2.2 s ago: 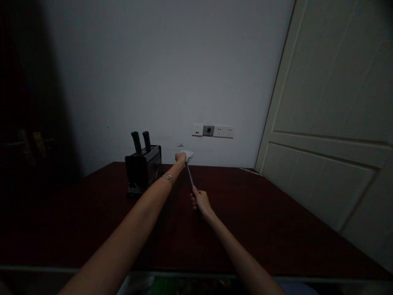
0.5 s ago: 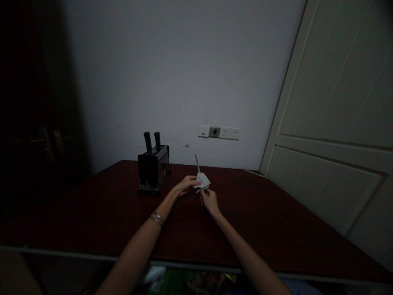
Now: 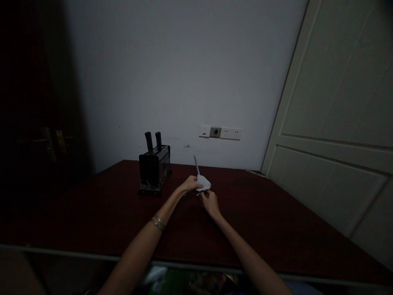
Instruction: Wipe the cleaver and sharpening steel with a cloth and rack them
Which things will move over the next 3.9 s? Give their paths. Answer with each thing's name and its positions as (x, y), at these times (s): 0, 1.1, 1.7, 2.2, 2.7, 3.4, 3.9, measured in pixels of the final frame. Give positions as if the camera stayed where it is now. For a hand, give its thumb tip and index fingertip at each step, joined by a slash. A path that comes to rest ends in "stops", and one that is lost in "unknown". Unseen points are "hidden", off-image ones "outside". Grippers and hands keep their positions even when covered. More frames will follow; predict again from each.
white and black cloth: (203, 184) (202, 182) (199, 163) (196, 152) (186, 168) (194, 180) (202, 181)
left hand: (203, 188)/(204, 185) (200, 185)/(203, 183) (201, 155)/(201, 157) (197, 148)/(194, 149) (186, 164)/(186, 166) (193, 180)/(193, 179) (199, 183)/(202, 179)
right hand: (201, 191)/(199, 195) (199, 191)/(197, 195) (200, 186)/(200, 194) (200, 184)/(201, 192) (200, 186)/(203, 192) stops

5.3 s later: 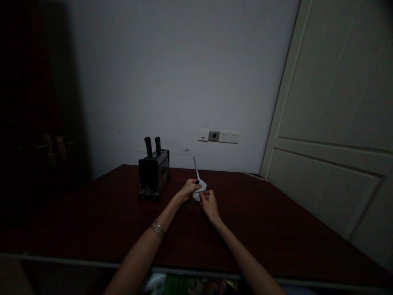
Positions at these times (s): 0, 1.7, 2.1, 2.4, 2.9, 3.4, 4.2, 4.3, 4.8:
white and black cloth: (200, 189) hidden (196, 183) (198, 183) (199, 185) (200, 187) (201, 186) (201, 186) (204, 180)

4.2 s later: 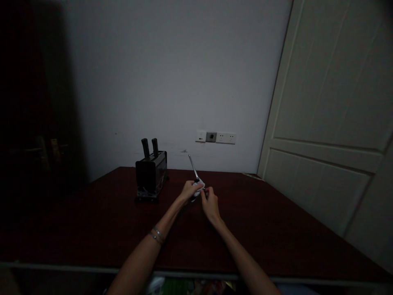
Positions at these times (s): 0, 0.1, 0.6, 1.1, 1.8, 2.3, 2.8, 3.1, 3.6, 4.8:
sharpening steel with black handle: (197, 177) (198, 178) (202, 176) (201, 181) (204, 178) (199, 184) (195, 178) (192, 166) (197, 168) (197, 167)
white and black cloth: (199, 188) (199, 187) (202, 181) (194, 163) (185, 163) (185, 181) (183, 180) (182, 175) (188, 177) (196, 183)
left hand: (203, 186)/(202, 187) (203, 185)/(202, 186) (206, 176)/(203, 179) (195, 154)/(195, 157) (183, 158)/(184, 158) (181, 175)/(185, 175) (177, 170)/(184, 175) (185, 174)/(183, 173) (191, 180)/(190, 177) (191, 187)/(198, 182)
right hand: (202, 191)/(203, 193) (202, 191)/(203, 193) (205, 188)/(206, 192) (203, 188)/(205, 193) (206, 184)/(206, 191) (202, 188)/(199, 197) (195, 191)/(196, 192) (193, 182)/(192, 181) (197, 184)/(196, 182) (199, 185)/(197, 179)

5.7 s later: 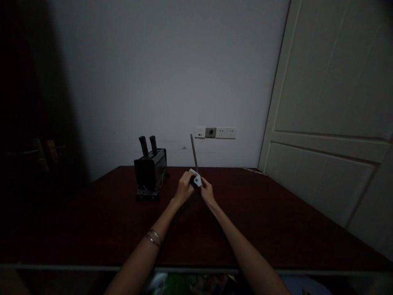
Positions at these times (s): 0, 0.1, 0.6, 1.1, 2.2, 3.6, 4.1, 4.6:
white and black cloth: (195, 179) (194, 179) (193, 179) (194, 180) (184, 173) (193, 177) (201, 184) (195, 179)
left hand: (191, 182)/(197, 178) (191, 182)/(196, 178) (189, 182)/(195, 178) (190, 183)/(197, 179) (185, 173)/(184, 169) (188, 182)/(193, 174) (193, 188)/(201, 180) (188, 186)/(195, 177)

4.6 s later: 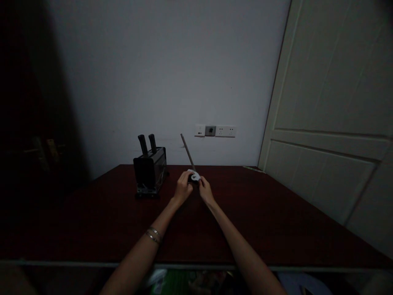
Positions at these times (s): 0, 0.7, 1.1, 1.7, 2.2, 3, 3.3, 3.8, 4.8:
white and black cloth: (194, 177) (184, 171) (181, 171) (192, 175) (186, 174) (180, 171) (189, 176) (182, 172) (196, 179)
left hand: (187, 184)/(194, 175) (183, 176)/(184, 169) (181, 173)/(182, 168) (187, 180)/(193, 172) (185, 177)/(187, 172) (181, 174)/(182, 169) (188, 180)/(190, 175) (183, 173)/(184, 170) (189, 184)/(196, 177)

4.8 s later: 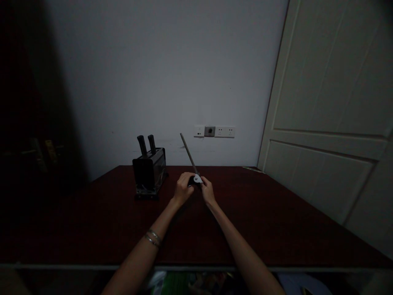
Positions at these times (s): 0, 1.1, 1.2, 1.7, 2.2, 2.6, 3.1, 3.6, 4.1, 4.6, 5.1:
sharpening steel with black handle: (193, 163) (199, 161) (202, 161) (194, 162) (195, 161) (194, 161) (194, 164) (192, 163) (198, 162) (195, 165) (203, 163)
white and black cloth: (196, 180) (199, 183) (195, 179) (189, 174) (194, 179) (191, 175) (191, 178) (197, 180) (190, 174) (197, 180) (189, 176)
left hand: (189, 184)/(195, 178) (190, 186)/(197, 179) (189, 184)/(194, 176) (186, 176)/(189, 170) (190, 182)/(195, 175) (188, 179)/(191, 174) (188, 180)/(191, 176) (193, 185)/(200, 179) (187, 178)/(191, 171) (191, 183)/(197, 177) (181, 178)/(190, 172)
right hand: (198, 180)/(195, 179) (202, 177)/(200, 181) (204, 176)/(200, 179) (196, 179)/(197, 181) (196, 180)/(194, 178) (196, 180)/(193, 179) (196, 181)/(195, 183) (197, 182)/(195, 183) (200, 178)/(197, 182) (200, 179)/(199, 184) (205, 173)/(201, 180)

